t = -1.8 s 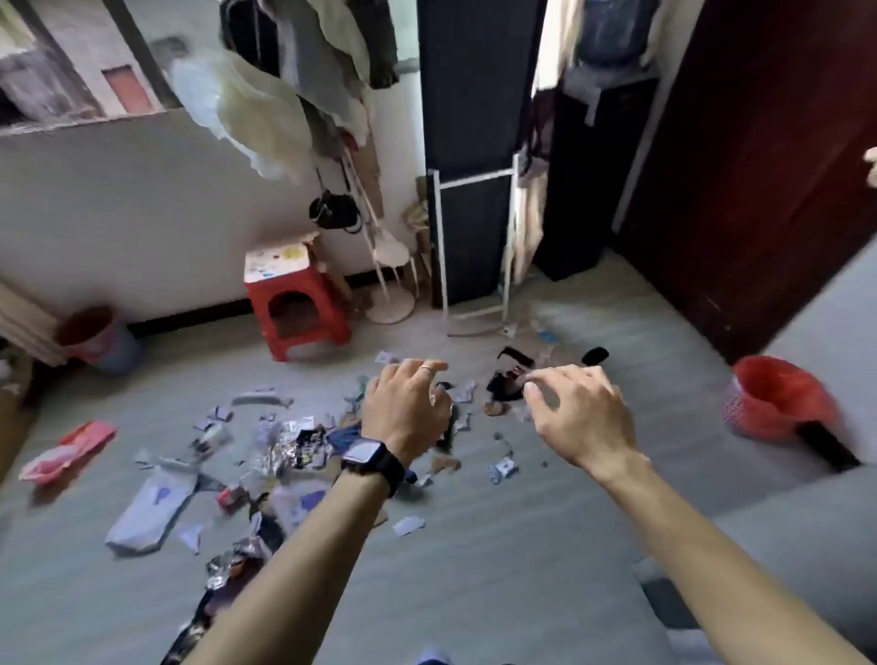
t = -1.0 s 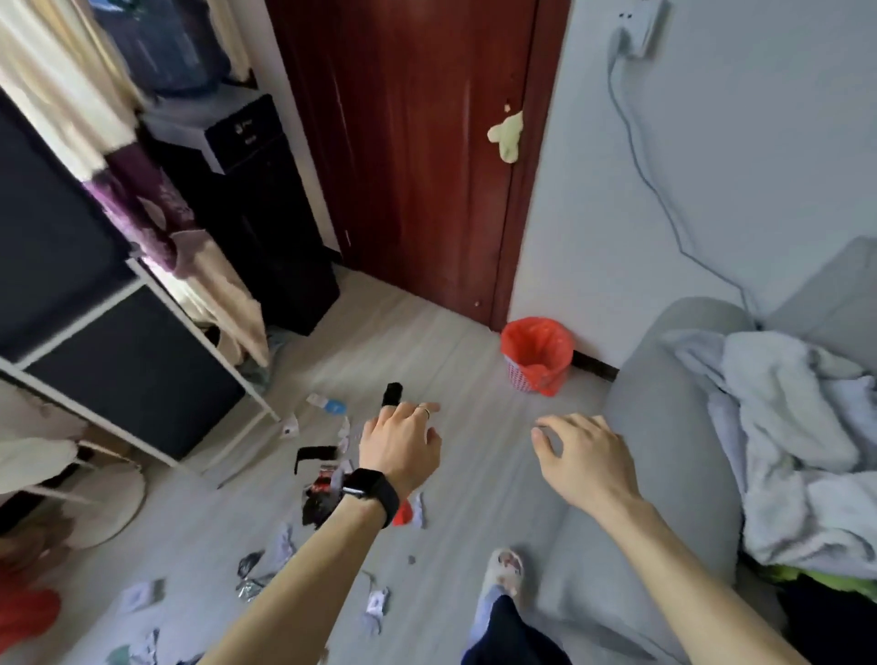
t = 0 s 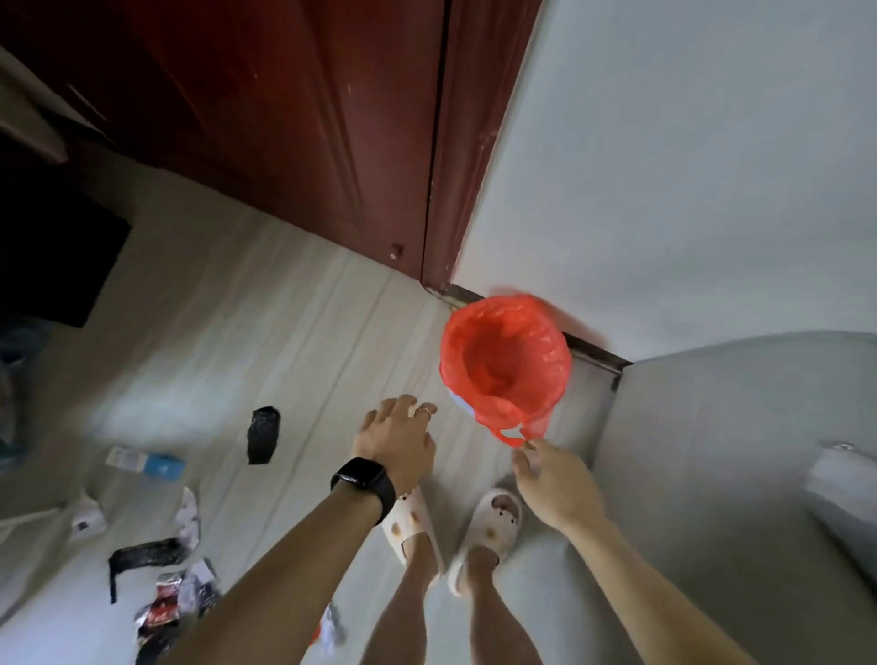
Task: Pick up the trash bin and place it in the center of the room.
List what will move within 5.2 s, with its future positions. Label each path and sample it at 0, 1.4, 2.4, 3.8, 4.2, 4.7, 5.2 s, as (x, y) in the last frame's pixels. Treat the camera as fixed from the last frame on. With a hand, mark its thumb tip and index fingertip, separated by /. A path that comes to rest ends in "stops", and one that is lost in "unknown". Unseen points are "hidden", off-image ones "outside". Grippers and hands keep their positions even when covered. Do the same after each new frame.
trash bin with red liner: (504, 363) (155, 337) hidden hidden hidden hidden hidden
left hand: (425, 432)/(433, 400) outside unknown
right hand: (517, 452)/(519, 458) (315, 471)/(358, 403) unknown

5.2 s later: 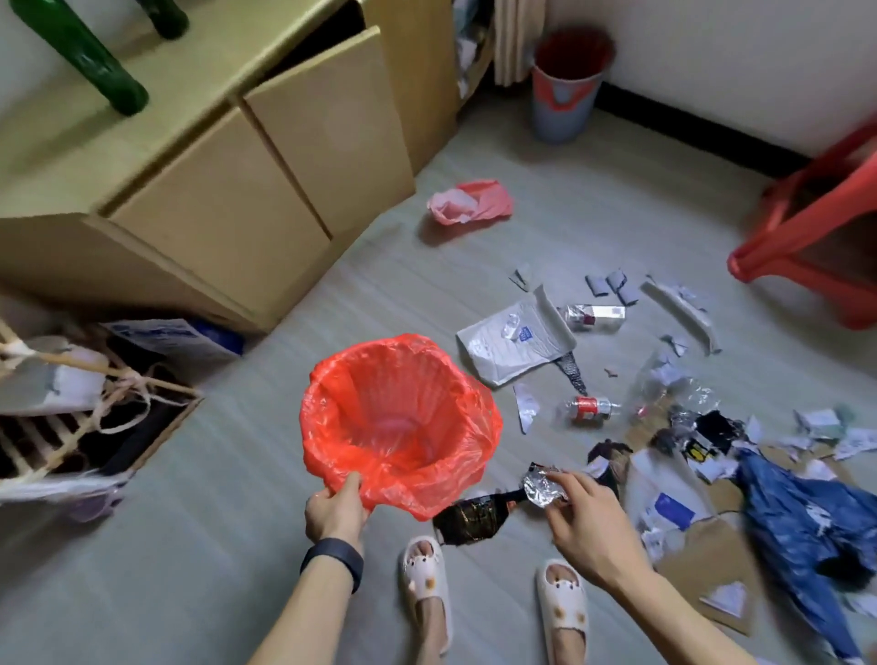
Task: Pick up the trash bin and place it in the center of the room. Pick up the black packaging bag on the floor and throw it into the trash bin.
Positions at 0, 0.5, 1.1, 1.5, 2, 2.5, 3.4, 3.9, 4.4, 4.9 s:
trash bin with red liner: (400, 422) (405, 400) (401, 406) stops
long black packaging piece: (473, 518) (473, 518) (473, 518) (486, 513) (498, 495) (514, 530) (466, 593) (472, 561) (400, 412) (414, 405)
black snack bag with foil lining: (548, 485) (548, 485) (548, 485) (563, 490) (578, 498) (530, 544) (505, 581) (491, 537) (408, 400) (422, 411)
left hand: (361, 475)/(360, 486) (384, 449)/(380, 450) (427, 497)/(427, 492) (492, 511)/(496, 484) (496, 469)/(486, 469) (521, 498)/(526, 508) (506, 588)/(519, 550) (468, 526)/(478, 529) (386, 404)/(393, 391) (421, 429)/(424, 415)
right hand: (549, 505)/(547, 475) (480, 481)/(486, 466) (482, 497)/(482, 478) (539, 518)/(550, 481) (557, 495)/(558, 500) (537, 530)/(533, 529) (524, 562)/(527, 547) (491, 538)/(499, 550) (436, 445)/(454, 418) (434, 428)/(452, 394)

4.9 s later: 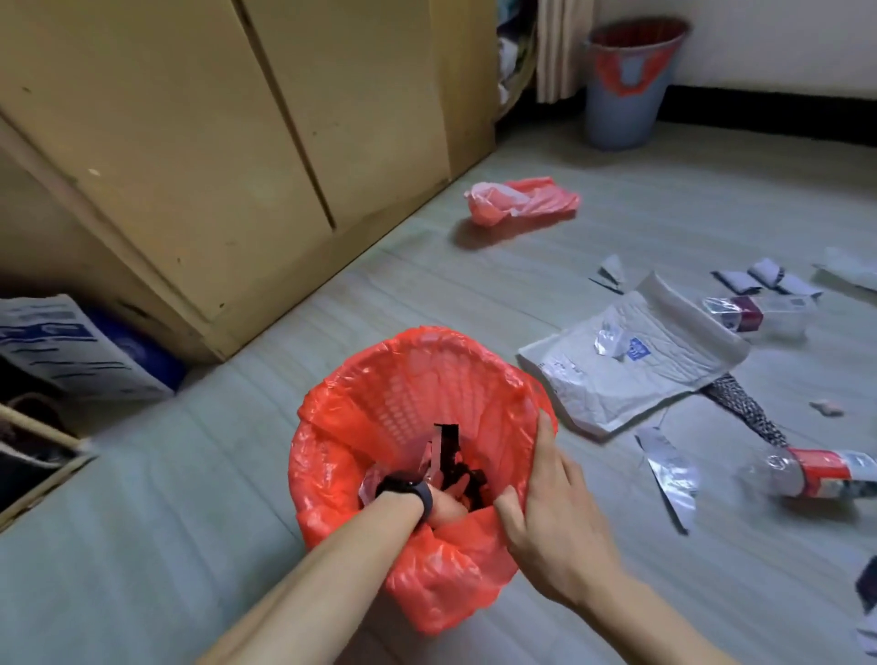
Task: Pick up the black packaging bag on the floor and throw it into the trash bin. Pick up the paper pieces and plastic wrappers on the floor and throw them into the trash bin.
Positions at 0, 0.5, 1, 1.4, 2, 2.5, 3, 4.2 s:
long black packaging piece: (449, 466) (417, 488) stops
black snack bag with foil lining: (463, 483) hidden hidden hidden hidden hidden hidden (414, 524)
torn printed paper label: outside outside outside outside outside outside outside (460, 402)
black bubble wrap scrap: outside outside outside outside outside (863, 649) outside (401, 362)
left hand: (464, 518)/(467, 493) (573, 434)/(595, 412) outside outside outside outside outside (373, 371)/(382, 354)
right hand: (508, 490)/(547, 407) (744, 536)/(754, 434) outside outside outside outside outside (495, 413)/(484, 427)

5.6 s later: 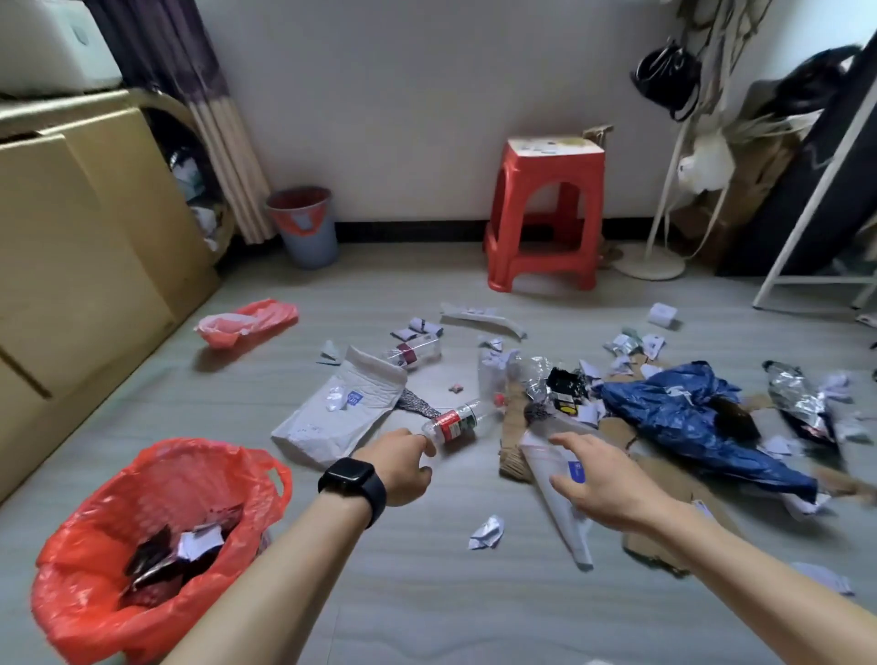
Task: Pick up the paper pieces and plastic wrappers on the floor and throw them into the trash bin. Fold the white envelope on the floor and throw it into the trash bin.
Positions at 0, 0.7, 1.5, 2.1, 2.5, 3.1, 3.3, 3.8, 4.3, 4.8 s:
triangular white wrapper scrap: hidden (386, 457) (487, 520) (404, 474) (149, 467) hidden hidden hidden hidden hidden
crumpled white paper scrap: (486, 533) (484, 547) (506, 521) (528, 496) (310, 458) hidden hidden hidden hidden hidden
small white scrap with blue print: (577, 492) (577, 492) (573, 496) (530, 489) (306, 447) hidden hidden hidden hidden hidden
blue card: (577, 472) (577, 472) (577, 472) (577, 472) (577, 472) (577, 472) (577, 472) (577, 472) (578, 487) (494, 473)
translucent white envelope: (555, 487) (555, 487) (555, 487) (555, 487) (555, 487) (555, 487) (555, 487) (555, 487) (558, 468) (411, 437)
left hand: (429, 463)/(436, 447) (401, 482)/(393, 460) (476, 538)/(482, 537) (411, 457)/(412, 453) (136, 461)/(143, 457) (217, 499)/(215, 470) (331, 470)/(334, 443) (546, 492)/(527, 471) (534, 505)/(527, 493) (378, 413)/(383, 404)
right hand: (551, 475)/(547, 438) (494, 568)/(491, 540) (576, 512)/(581, 515) (526, 481)/(519, 474) (300, 440)/(298, 436) (308, 480)/(313, 450) (443, 483)/(446, 456) (596, 519)/(605, 503) (580, 497)/(584, 475) (494, 461)/(500, 472)

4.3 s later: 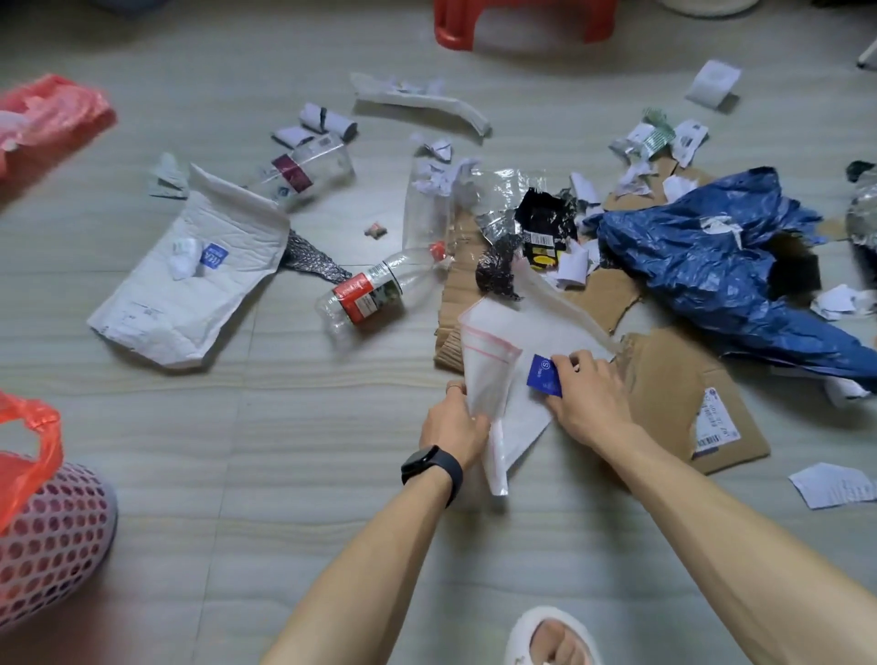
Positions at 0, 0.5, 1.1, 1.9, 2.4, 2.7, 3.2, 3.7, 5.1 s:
blue card: (545, 376) (383, 440) outside outside outside outside outside hidden hidden
translucent white envelope: (518, 359) (154, 421) hidden outside outside outside outside outside outside
left hand: (478, 414)/(471, 394) (42, 378)/(66, 344) unknown
right hand: (547, 393)/(557, 360) (371, 437)/(391, 443) outside unknown

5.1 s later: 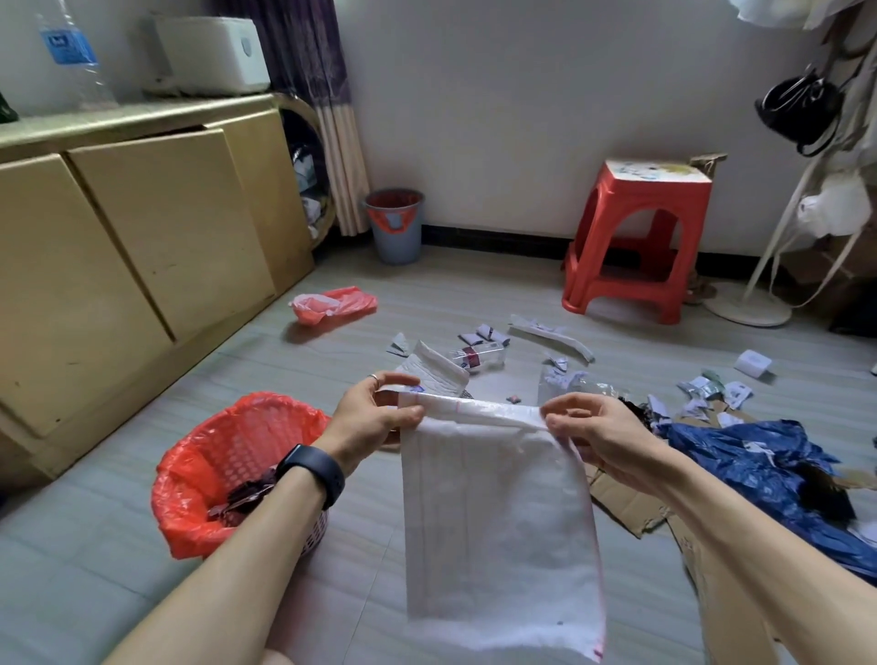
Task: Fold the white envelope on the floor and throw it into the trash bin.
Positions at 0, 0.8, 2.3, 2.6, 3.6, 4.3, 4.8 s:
translucent white envelope: (500, 521) (483, 483) (472, 458) (464, 441) (461, 418) (377, 421) (272, 408)
left hand: (424, 412)/(423, 385) (418, 412)/(414, 393) (411, 413)/(412, 401) (403, 410)/(405, 394) (389, 420)/(392, 407) (294, 454)/(300, 442) (182, 480)/(161, 444)
right hand: (543, 424)/(537, 413) (538, 418)/(531, 409) (536, 433)/(521, 424) (536, 434)/(523, 406) (529, 430)/(519, 402) (430, 411)/(426, 399) (302, 376)/(314, 383)

